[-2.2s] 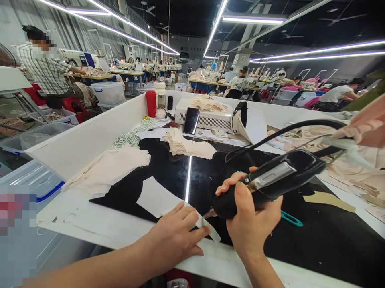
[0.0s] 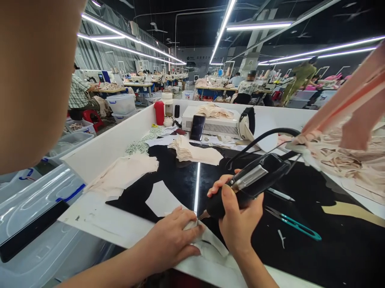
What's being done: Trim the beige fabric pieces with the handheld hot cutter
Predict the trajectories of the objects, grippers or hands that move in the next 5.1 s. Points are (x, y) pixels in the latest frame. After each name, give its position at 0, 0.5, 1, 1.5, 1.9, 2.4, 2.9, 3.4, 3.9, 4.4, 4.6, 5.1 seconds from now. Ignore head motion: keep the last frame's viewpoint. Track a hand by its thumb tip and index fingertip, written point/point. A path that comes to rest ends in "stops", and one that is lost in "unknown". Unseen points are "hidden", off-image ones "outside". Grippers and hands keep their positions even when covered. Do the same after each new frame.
black handheld hot cutter: (248, 183) (249, 184) (259, 185) (266, 183) (269, 183) (263, 184) (275, 181) (291, 193) (303, 202) (288, 200) (293, 202) (295, 205)
pale beige fabric piece: (182, 214) (181, 216) (181, 215) (185, 215) (184, 214) (184, 215) (181, 214) (181, 216) (188, 221) stops
left hand: (202, 255)/(203, 232) (203, 253)/(203, 231) (204, 255)/(203, 230) (205, 254)/(203, 230) (204, 253)/(203, 230) (205, 254)/(203, 230) (194, 236)/(200, 223) (182, 218)/(190, 218) (187, 218)/(186, 225) (213, 238)/(214, 237) (210, 237)/(210, 236) (206, 241)/(211, 235)
right hand: (219, 182)/(233, 177) (218, 181)/(232, 181) (227, 182)/(243, 176) (229, 184)/(245, 178) (230, 184)/(245, 177) (227, 181)/(241, 177) (235, 181)/(252, 175) (247, 190)/(263, 182) (258, 195)/(274, 187) (248, 196)/(266, 187) (249, 197)/(266, 188) (251, 200)/(268, 190)

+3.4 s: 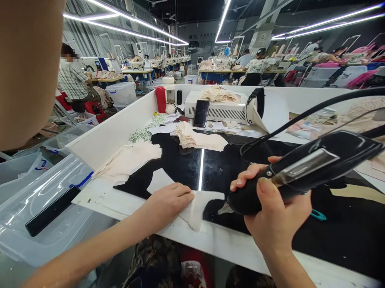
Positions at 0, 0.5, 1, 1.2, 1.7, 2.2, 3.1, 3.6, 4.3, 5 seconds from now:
black handheld hot cutter: (301, 171) (313, 180) (297, 180) (301, 180) (304, 183) (307, 184) (287, 169) (285, 170) (294, 178) (297, 181)
pale beige fabric piece: (185, 198) (192, 203) (191, 200) (192, 201) (192, 201) (193, 201) (197, 202) (199, 208) (203, 209) (204, 211)
left hand: (186, 200)/(194, 200) (191, 200)/(191, 206) (216, 217)/(217, 217) (213, 216)/(213, 215) (210, 219)/(214, 214) (207, 223)/(213, 215) (209, 228)/(215, 217) (213, 248)/(219, 222) (206, 229)/(212, 216) (209, 237)/(214, 216)
right hand: (252, 171)/(270, 162) (264, 175)/(282, 167) (254, 176)/(272, 168) (254, 178)/(273, 169) (256, 180)/(275, 170) (256, 182)/(275, 171) (246, 166)/(266, 160) (242, 169)/(261, 162) (247, 177)/(268, 167) (248, 178)/(270, 169)

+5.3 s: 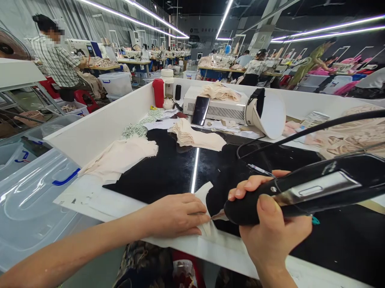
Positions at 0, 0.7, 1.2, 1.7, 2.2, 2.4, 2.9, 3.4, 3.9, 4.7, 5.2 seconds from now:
pale beige fabric piece: (199, 214) (198, 214) (199, 215) (200, 219) (193, 220) (192, 217) (193, 220) (193, 220) (193, 220) (191, 218) (189, 218)
left hand: (207, 236)/(209, 221) (202, 233)/(208, 221) (203, 235)/(209, 223) (205, 246)/(211, 228) (203, 207)/(209, 211) (197, 205)/(203, 207) (195, 225)/(205, 215) (197, 229)/(206, 217) (198, 231)/(207, 217) (198, 231)/(207, 218) (196, 229)/(205, 216)
right hand: (253, 186)/(274, 175) (255, 186)/(276, 176) (258, 180)/(279, 170) (249, 180)/(273, 172) (253, 186)/(274, 174) (254, 187)/(274, 175) (251, 185)/(273, 176) (255, 178)/(276, 170) (249, 171)/(273, 165) (244, 161)/(267, 158) (240, 160)/(252, 158)

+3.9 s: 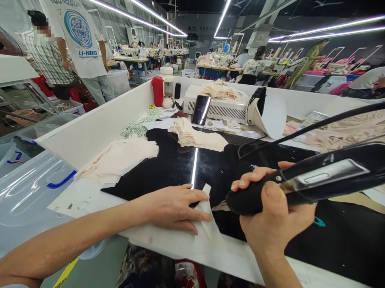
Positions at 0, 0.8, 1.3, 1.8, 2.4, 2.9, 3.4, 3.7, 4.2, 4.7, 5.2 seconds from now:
black handheld hot cutter: hidden hidden hidden (374, 161) (364, 169) stops
pale beige fabric piece: (196, 222) (193, 221) (191, 220) (180, 221) (185, 231) (197, 235) (182, 249) (182, 263) (206, 255) (211, 273) (206, 274)
teal thread snips: (318, 222) (318, 222) (318, 222) (318, 222) (318, 222) (318, 222) (318, 222) (291, 208) (317, 282) outside outside
left hand: (201, 234)/(210, 220) (200, 234)/(209, 220) (199, 232)/(207, 218) (196, 197)/(195, 202) (203, 212)/(202, 213) (187, 214)/(190, 212) (203, 245)/(197, 241) (213, 254)/(203, 248) (215, 273)/(208, 264) outside/(213, 284) outside/(207, 286)
right hand: (257, 174)/(281, 167) (252, 163)/(274, 159) (247, 162)/(258, 159) (272, 174)/(302, 159) (207, 219)/(202, 210) (211, 227)/(206, 228) (251, 216)/(244, 207) (277, 202)/(269, 195) (283, 238)/(273, 235) unknown

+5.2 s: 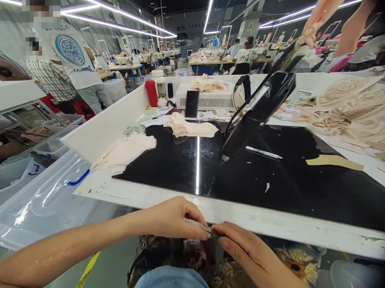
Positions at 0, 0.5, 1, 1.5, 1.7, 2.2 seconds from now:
teal thread snips: (212, 231) (211, 230) (211, 229) (209, 228) (209, 228) (255, 190)
right hand: (215, 232)/(203, 232) (213, 231)/(205, 240) (212, 229)/(207, 244) (212, 231)/(202, 234) (210, 229)/(203, 237) (254, 199)/(247, 191)

